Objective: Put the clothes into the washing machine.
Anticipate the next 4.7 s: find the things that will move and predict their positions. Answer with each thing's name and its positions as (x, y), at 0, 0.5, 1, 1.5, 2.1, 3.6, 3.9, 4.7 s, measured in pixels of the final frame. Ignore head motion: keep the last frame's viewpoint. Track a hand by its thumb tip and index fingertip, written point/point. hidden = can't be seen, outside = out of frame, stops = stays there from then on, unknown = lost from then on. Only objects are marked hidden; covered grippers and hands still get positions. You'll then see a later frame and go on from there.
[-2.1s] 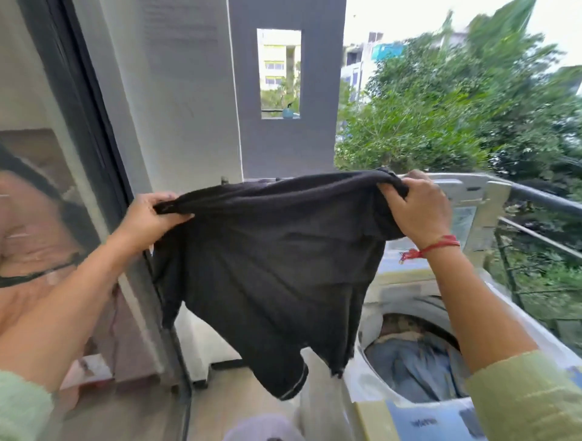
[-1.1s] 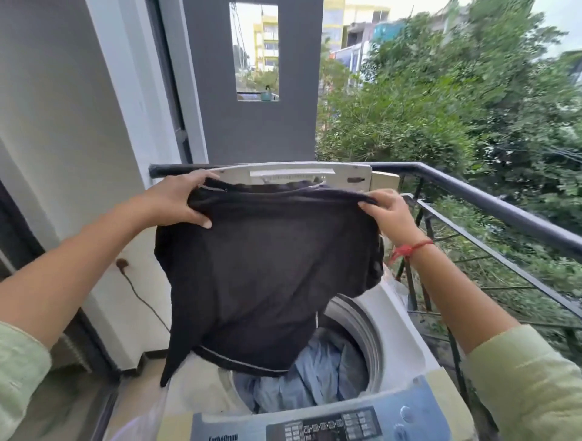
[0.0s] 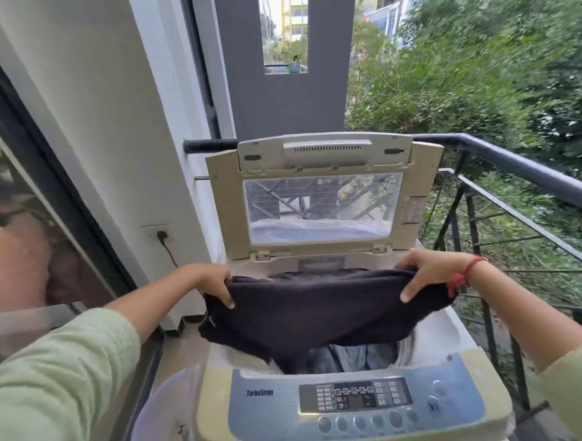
black printed T-shirt: (318, 311) (360, 201) (326, 305) (326, 299) (325, 342) (335, 339) stops
grey trousers with blue patch: hidden hidden hidden hidden hidden (187, 425) (187, 425) (178, 414)
left hand: (238, 295)/(230, 288) (283, 158)/(279, 146) (263, 255)/(250, 259) (281, 310)/(293, 307) (299, 354)/(288, 345) (86, 432)/(86, 427) outside (171, 439)/(172, 432)
right hand: (404, 289)/(400, 278) (472, 175)/(473, 175) (410, 241)/(405, 241) (401, 308)/(395, 310) (362, 356)/(349, 314) (136, 389)/(132, 380) (178, 421)/(178, 416) (200, 429)/(201, 427)

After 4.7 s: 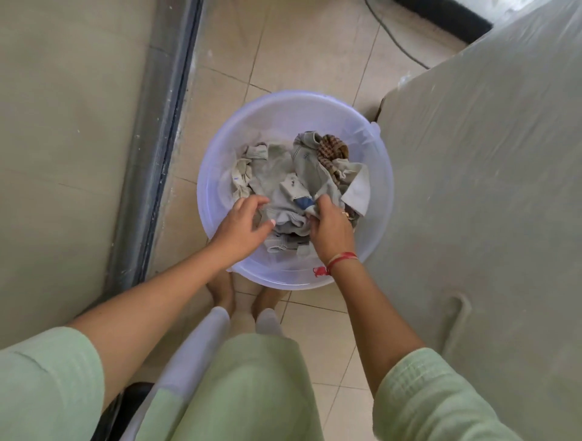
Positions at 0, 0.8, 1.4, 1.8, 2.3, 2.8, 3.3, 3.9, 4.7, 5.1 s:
white cloth: (356, 188) (343, 173) (329, 204) (330, 228) (390, 245) hidden hidden hidden hidden hidden
brown checked cloth: (333, 153) (333, 153) (333, 153) (318, 160) (352, 169) hidden hidden hidden hidden hidden
grey trousers with blue patch: (289, 186) (282, 190) (280, 191) (286, 229) stops
left hand: (274, 218)/(271, 201) (234, 193)/(244, 172) (251, 198)/(246, 177) (300, 186)/(291, 162) (306, 103)/(294, 108) unknown
right hand: (316, 215)/(318, 212) (353, 205)/(366, 169) (325, 231)/(333, 217) (339, 253)/(334, 241) (439, 255)/(420, 240) unknown

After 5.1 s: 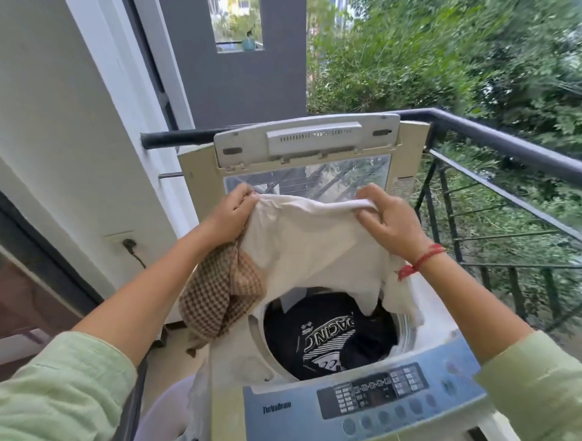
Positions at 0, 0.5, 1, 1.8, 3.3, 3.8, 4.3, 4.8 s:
white cloth: (318, 247) (334, 276) (358, 208) (317, 258) (292, 299) stops
brown checked cloth: (220, 291) (233, 300) (293, 261) (241, 290) (312, 251) (342, 272) (328, 332) (333, 336)
left hand: (258, 192)/(256, 202) (279, 221)/(278, 212) (287, 210)/(283, 202) (248, 219)/(245, 219) (267, 228)/(260, 215) (277, 269)/(285, 263) (293, 335)/(292, 329) (320, 356)/(317, 347)
right hand: (352, 215)/(357, 202) (406, 252)/(383, 243) (418, 196)/(399, 188) (390, 241)/(370, 227) (346, 190)/(344, 197) (376, 256)/(360, 254) (355, 330)/(342, 332) (364, 360)/(354, 318)

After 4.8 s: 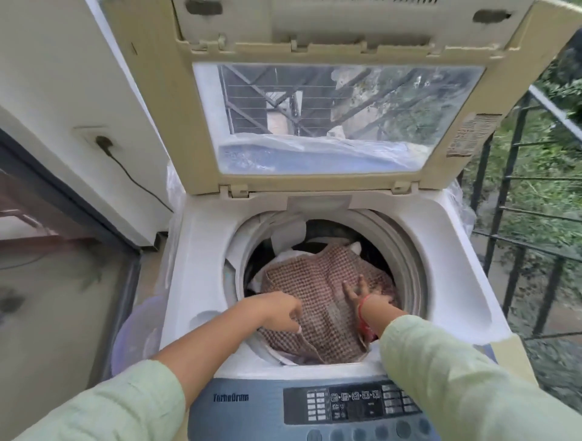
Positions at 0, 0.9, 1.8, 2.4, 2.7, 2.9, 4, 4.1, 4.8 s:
brown checked cloth: (323, 300) (311, 310) stops
grey trousers with blue patch: (155, 347) (155, 347) (155, 347) (161, 339) (153, 338) (141, 328) outside outside outside
left hand: (301, 326)/(301, 311) (255, 302)/(253, 290) (80, 367)/(84, 363) (130, 384)/(127, 364) (140, 376)/(127, 350) (148, 368)/(131, 341) outside outside outside
right hand: (351, 329)/(351, 280) (308, 306)/(301, 278) (103, 360)/(110, 344) (163, 356)/(162, 348) (177, 333)/(174, 323) (165, 328)/(160, 315) outside outside outside

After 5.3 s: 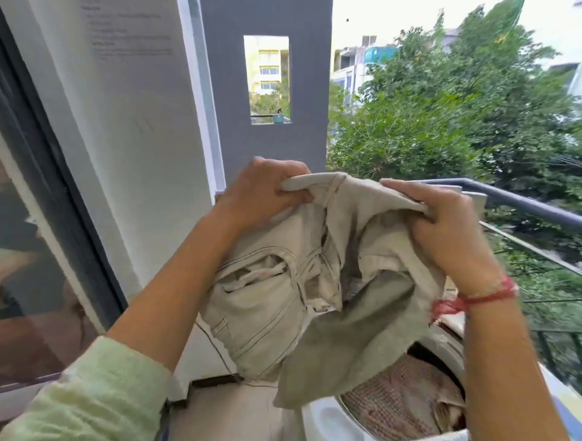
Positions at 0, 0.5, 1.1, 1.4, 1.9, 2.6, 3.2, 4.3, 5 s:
grey trousers with blue patch: (323, 282) (370, 367) (354, 380) (365, 377) (370, 369) (349, 373) (388, 357) (388, 430) (397, 426)
left hand: (311, 195)/(306, 191) (344, 369)/(342, 316) (377, 312)/(370, 310) (384, 311)/(372, 309) (340, 372)/(314, 329) (283, 390)/(279, 370) (355, 329)/(364, 323) (367, 432)/(358, 387) (377, 378)/(367, 363)
right hand: (410, 216)/(379, 181) (424, 340)/(422, 342) (383, 360)/(382, 323) (425, 333)/(409, 318) (463, 348)/(458, 332) (321, 402)/(295, 333) (436, 334)/(418, 314) (396, 422)/(379, 382) (390, 394)/(388, 377)

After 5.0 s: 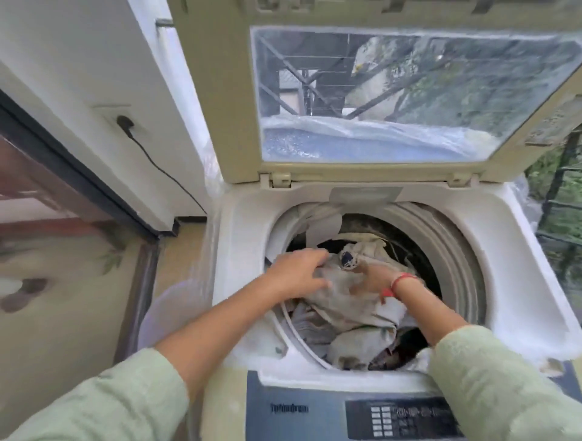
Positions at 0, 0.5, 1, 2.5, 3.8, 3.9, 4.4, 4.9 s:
grey trousers with blue patch: (350, 305) (379, 295) (379, 295) (379, 295) (379, 295) (379, 295) (379, 295) hidden
beige cloth: (191, 350) (191, 350) (175, 336) (42, 372) (395, 281) (393, 289) (416, 245) (383, 321)
left hand: (330, 282)/(326, 259) (32, 349)/(31, 337) (104, 367)/(107, 349) (50, 334)/(44, 295) (359, 136)/(320, 125) (337, 197)/(320, 161) (310, 114)/(330, 87) (320, 356)/(302, 341)
right hand: (346, 291)/(353, 269) (92, 335)/(92, 318) (193, 354)/(199, 338) (24, 290)/(10, 283) outside outside outside (478, 362)/(474, 337)

